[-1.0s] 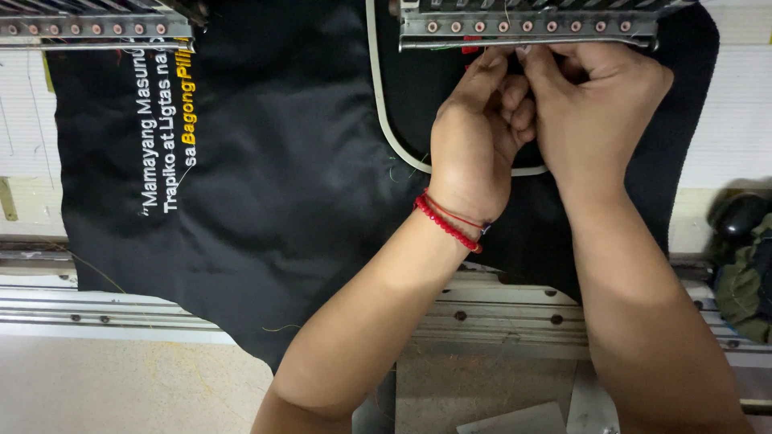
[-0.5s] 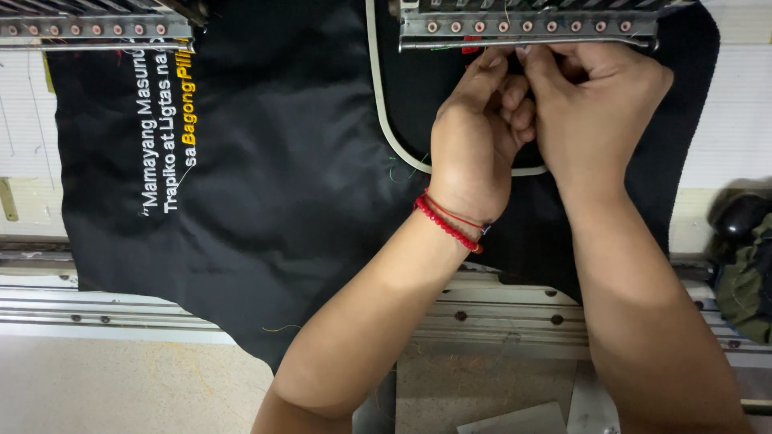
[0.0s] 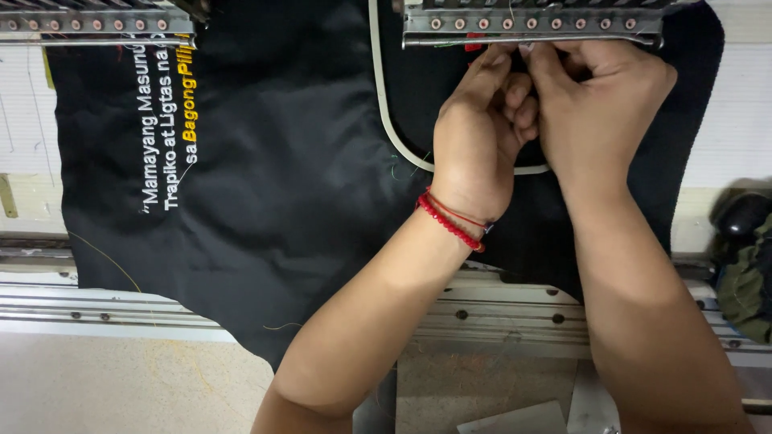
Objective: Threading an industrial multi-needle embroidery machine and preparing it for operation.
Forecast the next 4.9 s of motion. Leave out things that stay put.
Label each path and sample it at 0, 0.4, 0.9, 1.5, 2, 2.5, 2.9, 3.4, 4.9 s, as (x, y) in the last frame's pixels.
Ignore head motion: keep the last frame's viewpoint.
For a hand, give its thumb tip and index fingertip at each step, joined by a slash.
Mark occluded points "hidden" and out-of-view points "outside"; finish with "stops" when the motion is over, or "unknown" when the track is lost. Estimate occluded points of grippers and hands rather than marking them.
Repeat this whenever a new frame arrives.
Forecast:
left hand: (504, 61)/(517, 63) (505, 62)/(514, 67) (504, 64)/(517, 61) (502, 64)/(520, 52) (503, 64)/(519, 53) (503, 64)/(519, 61) (502, 65)/(522, 53) (502, 65)/(523, 51) (514, 73)/(530, 46)
right hand: (541, 36)/(533, 60) (539, 34)/(543, 78) (544, 41)/(543, 78) (543, 40)/(536, 63) (540, 39)/(531, 56) (540, 40)/(527, 54) (540, 38)/(526, 55) (537, 38)/(524, 57) (540, 34)/(563, 98)

